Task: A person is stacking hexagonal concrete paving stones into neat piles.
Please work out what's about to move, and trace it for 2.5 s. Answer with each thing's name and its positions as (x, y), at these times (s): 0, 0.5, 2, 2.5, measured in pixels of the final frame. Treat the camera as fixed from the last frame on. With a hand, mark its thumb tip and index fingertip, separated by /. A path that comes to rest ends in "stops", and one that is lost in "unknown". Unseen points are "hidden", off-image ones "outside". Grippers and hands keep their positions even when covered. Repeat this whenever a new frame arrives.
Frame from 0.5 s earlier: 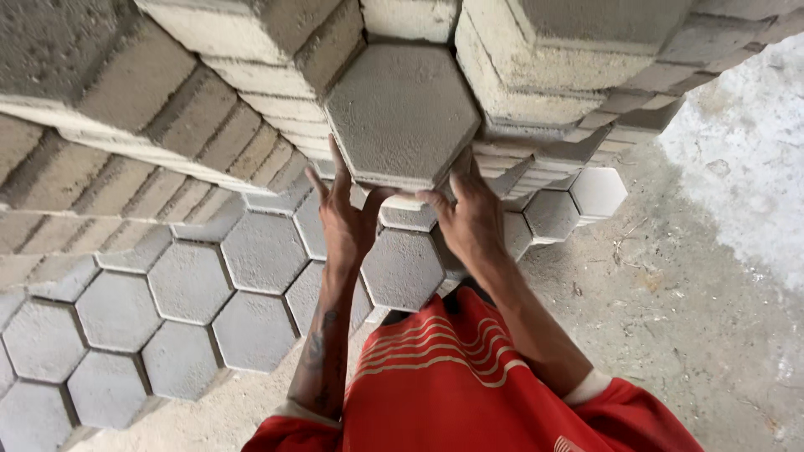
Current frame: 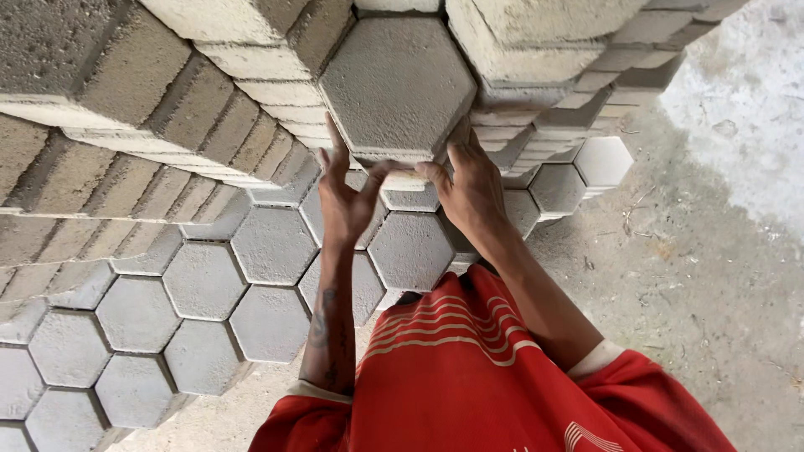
left hand: (392, 163)/(326, 115) (352, 124)/(304, 111) (528, 99)/(536, 108) (501, 229)/(506, 233)
right hand: (412, 162)/(439, 151) (491, 155)/(483, 138) (582, 87)/(580, 83) (568, 174)/(558, 181)

